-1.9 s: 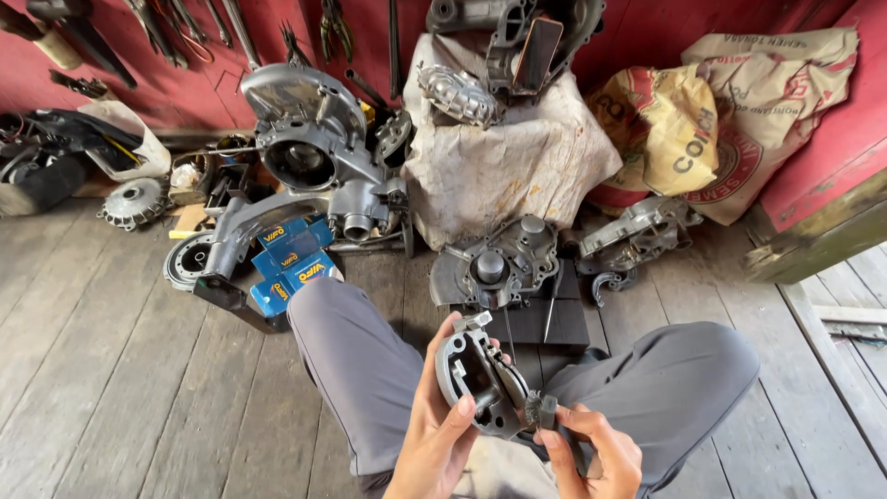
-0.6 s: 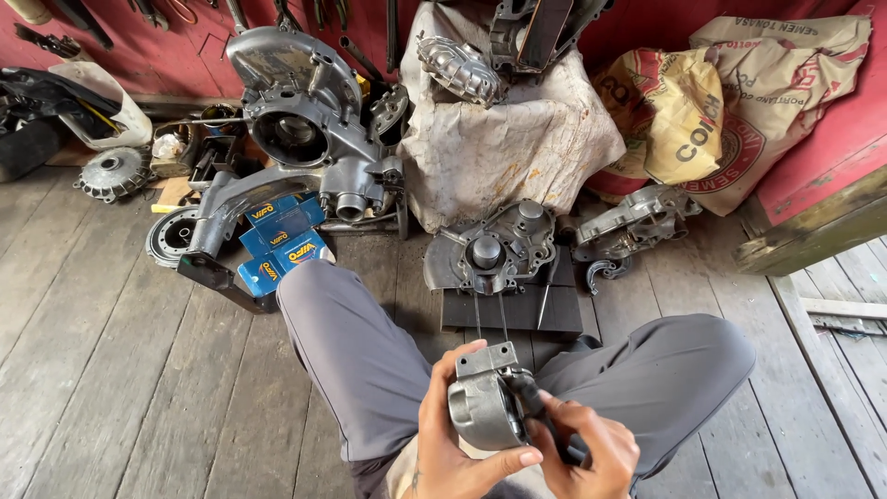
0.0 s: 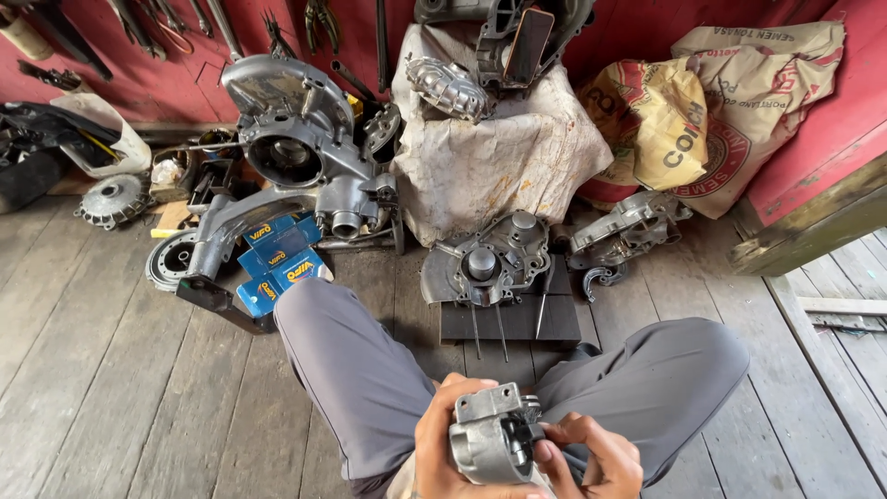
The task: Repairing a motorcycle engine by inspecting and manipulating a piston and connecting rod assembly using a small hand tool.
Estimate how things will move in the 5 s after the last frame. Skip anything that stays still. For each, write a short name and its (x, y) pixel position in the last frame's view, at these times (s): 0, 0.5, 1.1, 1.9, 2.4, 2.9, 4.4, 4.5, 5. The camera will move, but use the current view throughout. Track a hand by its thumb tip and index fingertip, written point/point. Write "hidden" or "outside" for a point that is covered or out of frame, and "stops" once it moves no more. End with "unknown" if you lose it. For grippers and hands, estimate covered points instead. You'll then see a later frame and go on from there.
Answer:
small gray metal engine housing: (493, 435) (479, 433) (495, 437) (485, 429) (486, 433) (483, 431) (483, 425) (479, 424) (477, 428)
black-handled wire brush: (543, 450) (536, 427) (540, 429) (535, 406) (534, 416) (539, 409) (532, 410) (544, 400) (575, 405)
left hand: (543, 488)/(491, 388) (501, 424)/(475, 397) (529, 426)/(484, 411) (495, 416)/(476, 415) (521, 418)/(481, 420) (505, 418)/(474, 416) (505, 406)/(479, 410) (499, 407)/(476, 404) (520, 470)/(464, 400)
right hand: (543, 447)/(562, 457) (536, 437)/(553, 448) (534, 427)/(544, 427) (538, 416)/(544, 411) (536, 420)/(539, 418) (543, 415)/(547, 414) (538, 415)/(544, 418) (549, 407)/(553, 405) (567, 404)/(573, 402)

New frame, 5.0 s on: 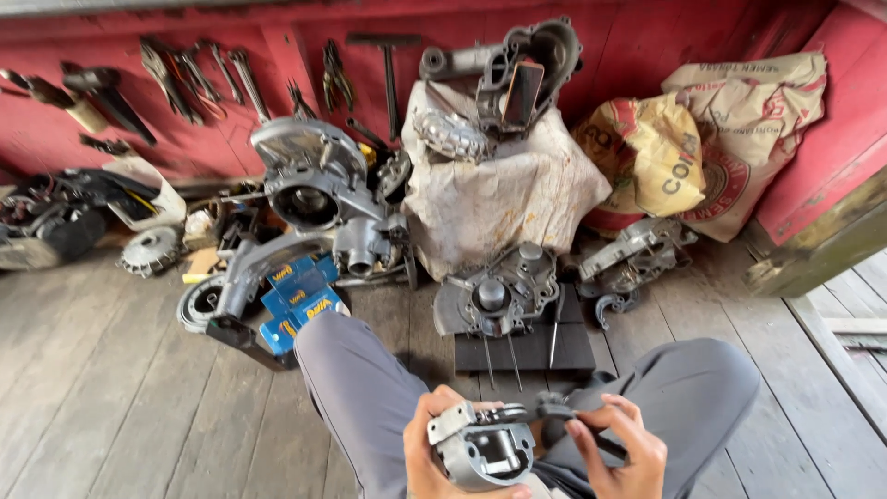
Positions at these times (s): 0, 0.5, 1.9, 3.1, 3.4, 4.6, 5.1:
black-handled wire brush: (582, 427) (556, 438) (551, 434) (544, 430) (543, 431) (554, 482) (544, 493)
left hand: (522, 483)/(468, 419) (530, 492)/(473, 429) (505, 438)/(470, 431) (501, 426)/(488, 427) (506, 431)/(491, 427) outside/(444, 375) outside/(458, 398)
right hand: (574, 427)/(579, 425) (553, 445)/(560, 449) (555, 439)/(564, 446) (548, 433)/(557, 428) (550, 433)/(560, 428) (551, 490)/(550, 483) outside/(544, 495)

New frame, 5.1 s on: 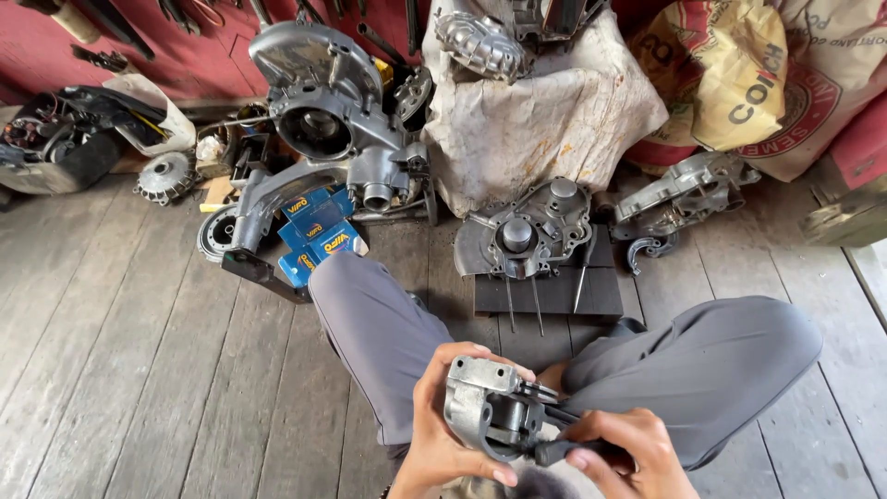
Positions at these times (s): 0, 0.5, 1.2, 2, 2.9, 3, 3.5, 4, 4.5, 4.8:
small gray metal engine housing: (491, 408) (490, 413) (492, 421) (515, 429) (504, 426) (513, 421) (499, 413) (488, 392) (487, 404) (489, 408)
black-handled wire brush: (571, 450) (571, 451) (579, 426) (568, 452) (572, 458) (569, 453) (563, 462) (555, 455) (557, 467) (539, 477)
left hand: (513, 485)/(483, 355) (511, 490)/(485, 358) (518, 497)/(490, 371) outside/(516, 382) outside/(511, 373) outside/(521, 370) outside/(517, 362) (471, 428)/(492, 339) (465, 430)/(497, 350) (468, 434)/(501, 355)
right hand: (568, 459)/(571, 452) (565, 455)/(569, 455) (575, 434)/(574, 422) (567, 465)/(574, 453) (572, 466)/(583, 465) (569, 463)/(583, 461) (567, 467)/(583, 470) (553, 456)/(562, 434) (551, 477)/(550, 454) (559, 487)/(552, 467)

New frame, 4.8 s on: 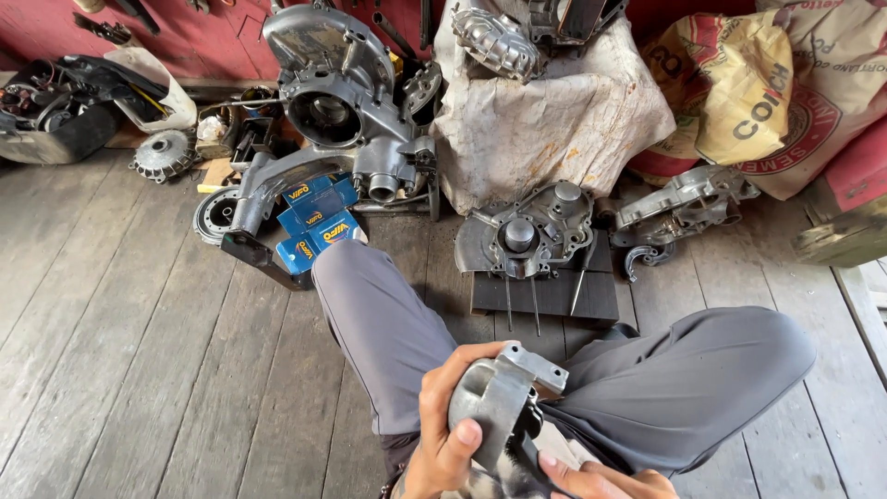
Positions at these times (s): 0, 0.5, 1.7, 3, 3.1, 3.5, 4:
small gray metal engine housing: (499, 401) (491, 397) (518, 380) (516, 392) (509, 395) (521, 409) (530, 429)
black-handled wire brush: (535, 473) (598, 460) (582, 432) (579, 464) (592, 473) (638, 418) (619, 412)
left hand: (480, 425)/(511, 349) (439, 380)/(508, 347) (509, 385)/(521, 329) (497, 394)/(545, 361) (492, 388)/(535, 355) (503, 408)/(547, 378) (513, 416)/(552, 367)
right hand: (554, 483)/(549, 463) (605, 487)/(627, 473) (624, 472)/(593, 447) (624, 462)/(634, 491) (626, 480)/(638, 484) (564, 426)/(575, 393) (563, 423)/(543, 365)

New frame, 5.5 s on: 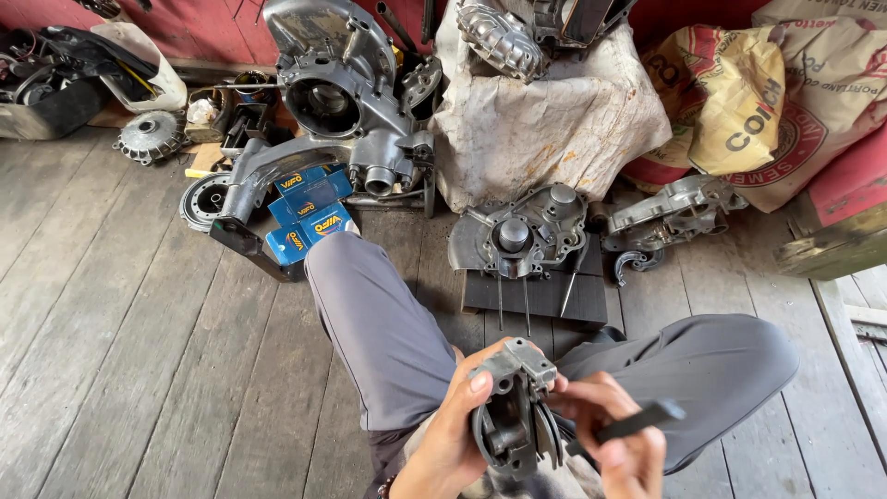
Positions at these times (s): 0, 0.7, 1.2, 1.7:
black-handled wire brush: (624, 427) (583, 444) (559, 451) (552, 452)
left hand: (488, 380)/(543, 365) (504, 387)/(526, 345) (519, 402)/(529, 350) (505, 403)/(524, 352)
right hand: (609, 440)/(558, 388) (636, 479)/(672, 485) (591, 488)/(590, 476) (583, 495)/(591, 477)

